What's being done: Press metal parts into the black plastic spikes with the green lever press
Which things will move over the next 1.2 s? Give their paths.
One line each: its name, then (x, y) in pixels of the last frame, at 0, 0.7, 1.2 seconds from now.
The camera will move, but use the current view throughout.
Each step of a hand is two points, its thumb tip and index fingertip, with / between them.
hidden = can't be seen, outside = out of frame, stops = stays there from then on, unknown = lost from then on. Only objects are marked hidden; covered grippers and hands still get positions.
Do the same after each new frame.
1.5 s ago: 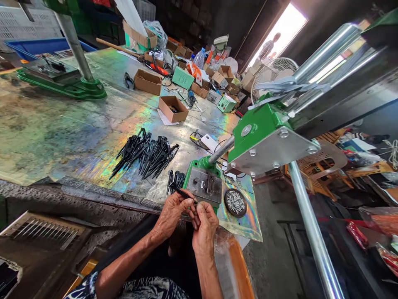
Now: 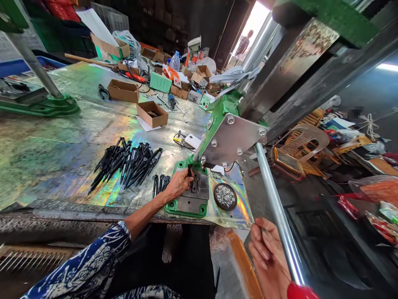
black plastic spike: (190, 172) (195, 173) (201, 174)
steel press lever with red knob: (279, 214) (277, 210) (256, 202)
right hand: (263, 230)/(255, 222) (287, 233)/(268, 217) (236, 227)/(240, 222)

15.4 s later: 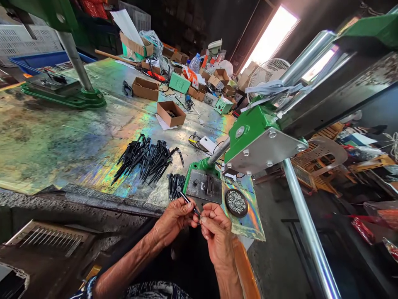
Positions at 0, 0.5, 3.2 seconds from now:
black plastic spike: (190, 204) (194, 202) (214, 176)
steel press lever with red knob: (310, 228) (310, 228) (293, 219)
left hand: (196, 204)/(195, 206) (201, 204)/(199, 205) (209, 183)/(213, 182)
right hand: (204, 215)/(205, 209) (206, 213)/(208, 209) (292, 254)/(277, 234)

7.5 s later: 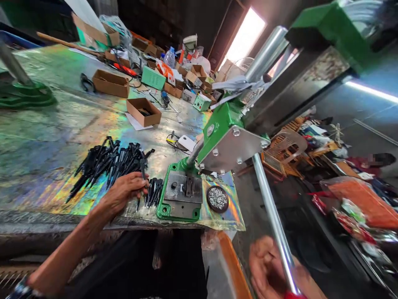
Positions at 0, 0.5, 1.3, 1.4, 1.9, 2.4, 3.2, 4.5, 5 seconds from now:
black plastic spike: (143, 172) (136, 206) (150, 219) (151, 218) (162, 212) (174, 211) (166, 211) (185, 177) (187, 177)
left hand: (150, 181)/(148, 176) (147, 213)/(142, 206) (160, 226)/(159, 221) (162, 226)/(162, 221) (173, 218)/(172, 216) (180, 213)/(179, 210) (175, 217)/(175, 214) (186, 184)/(188, 183) (187, 184)/(189, 184)
right hand: (288, 252)/(259, 257) (220, 205)/(221, 206) (220, 202)/(220, 205) (221, 201)/(221, 205) (224, 199)/(222, 204) (192, 221)/(189, 217) (184, 221)/(184, 217) (289, 263)/(278, 238) (285, 261)/(275, 240)

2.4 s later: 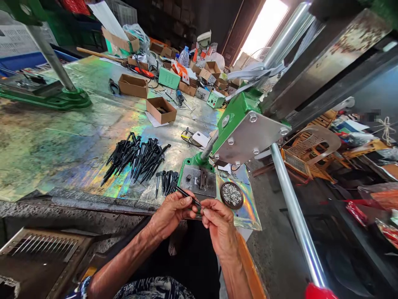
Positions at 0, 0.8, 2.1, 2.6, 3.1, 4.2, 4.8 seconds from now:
black plastic spike: (188, 198) (182, 197) (199, 169) (201, 170) (208, 171) stops
steel press lever with red knob: (297, 214) (297, 214) (293, 213) (293, 213) (273, 204) (259, 193) (259, 194)
left hand: (194, 199)/(193, 197) (190, 202)/(190, 200) (200, 176)/(201, 175) (201, 176)/(203, 176) (199, 180)/(207, 176) stops
right hand: (206, 208)/(203, 204) (198, 208)/(198, 204) (310, 257)/(297, 232) (304, 254)/(294, 234) (263, 236)/(256, 225) (232, 206)/(238, 206) (234, 212)/(237, 212)

